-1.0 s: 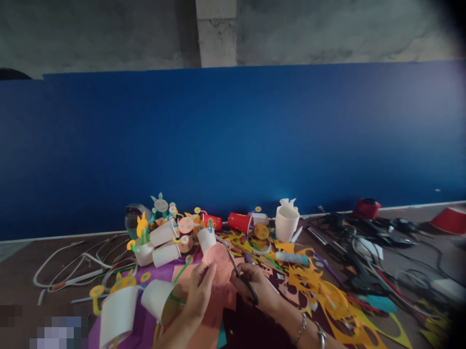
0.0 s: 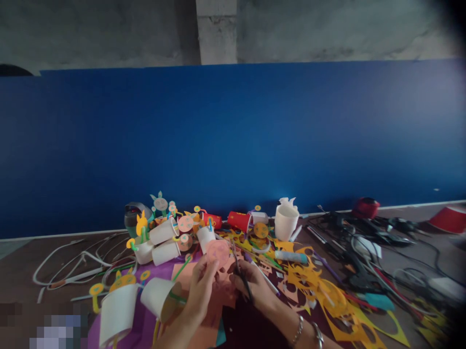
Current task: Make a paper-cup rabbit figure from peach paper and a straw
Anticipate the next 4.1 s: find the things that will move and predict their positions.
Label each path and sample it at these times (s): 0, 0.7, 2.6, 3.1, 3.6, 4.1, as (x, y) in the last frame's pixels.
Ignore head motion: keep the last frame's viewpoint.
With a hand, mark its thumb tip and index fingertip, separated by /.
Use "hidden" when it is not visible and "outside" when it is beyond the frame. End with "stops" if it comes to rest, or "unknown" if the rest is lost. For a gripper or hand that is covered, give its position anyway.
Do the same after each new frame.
left hand: (218, 261)/(220, 269) (222, 263)/(220, 275) (229, 268)/(225, 274) (228, 268)/(224, 272) (228, 269)/(225, 276) (228, 267)/(225, 276)

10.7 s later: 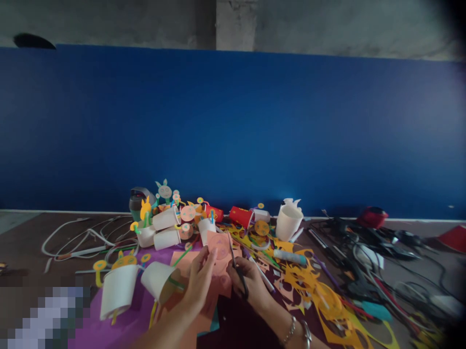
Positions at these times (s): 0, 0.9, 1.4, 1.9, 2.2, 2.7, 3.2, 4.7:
left hand: (217, 252)/(215, 260) (221, 254)/(221, 259) (223, 255)/(223, 259) (220, 252)/(220, 256) (218, 252)/(219, 257) (221, 254)/(220, 257) (218, 250)/(217, 258) (225, 256)/(226, 260)

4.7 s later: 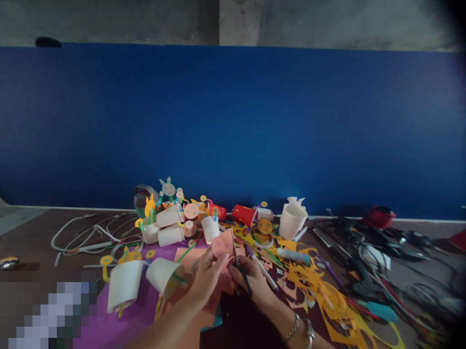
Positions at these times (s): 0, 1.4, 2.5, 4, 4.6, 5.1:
left hand: (228, 253)/(229, 257) (228, 253)/(229, 249) (227, 251)/(226, 248) stops

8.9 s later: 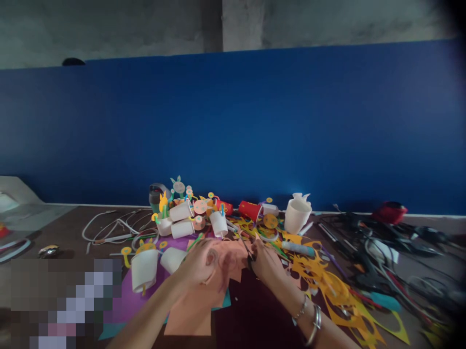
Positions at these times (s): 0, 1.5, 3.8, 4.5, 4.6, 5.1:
small peach paper piece with a drawn face: (223, 251) (232, 254) (232, 249) hidden hidden hidden
thin white tape roll: (268, 235) (268, 235) (253, 227) (238, 239) (238, 240) (237, 244)
left hand: (211, 258)/(222, 243) (228, 265)/(234, 244) (227, 259)/(226, 242) (227, 265)/(231, 245) (226, 263)/(231, 247) (229, 260)/(231, 258)
right hand: (249, 257)/(252, 247) (241, 255)/(239, 256) (254, 230)/(250, 231) (238, 257)/(231, 251) (237, 258)/(230, 255) (237, 261)/(229, 257)

